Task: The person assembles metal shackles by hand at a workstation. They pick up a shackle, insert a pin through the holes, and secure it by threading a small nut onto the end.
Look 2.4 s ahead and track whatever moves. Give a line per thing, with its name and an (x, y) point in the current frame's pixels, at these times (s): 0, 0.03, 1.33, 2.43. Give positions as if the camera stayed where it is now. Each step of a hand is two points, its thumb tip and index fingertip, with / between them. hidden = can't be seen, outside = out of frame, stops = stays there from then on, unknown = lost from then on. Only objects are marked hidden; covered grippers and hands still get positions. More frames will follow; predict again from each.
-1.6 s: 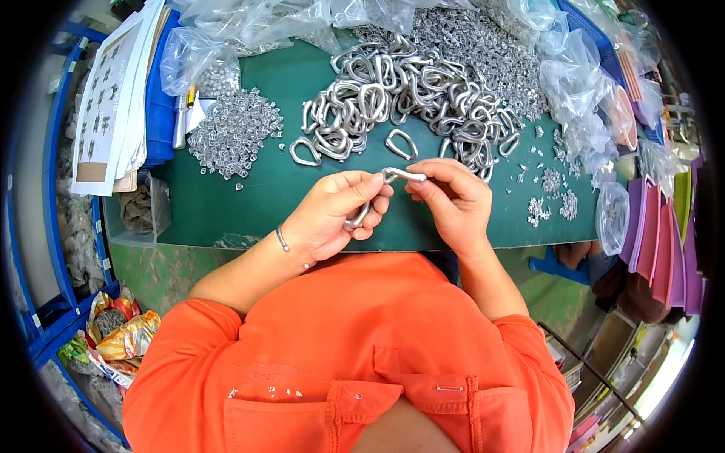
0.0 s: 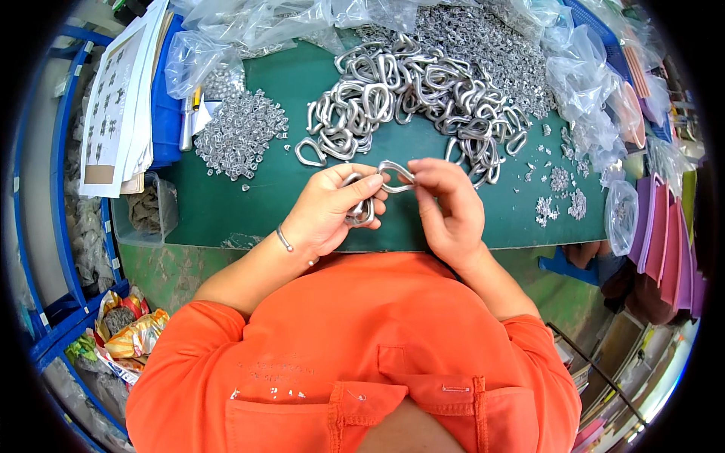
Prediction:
bunch of silver metal links: (359, 204) (360, 203) (328, 218) (356, 221)
twisted silver metal link: hidden hidden (371, 157) (397, 198)
left hand: (374, 174)/(383, 179) (375, 175)/(383, 178) (335, 186)/(344, 187) (371, 181)/(384, 193)
right hand: (422, 187)/(415, 173) (426, 182)/(417, 168) (384, 168)/(384, 157) (404, 200)/(398, 178)

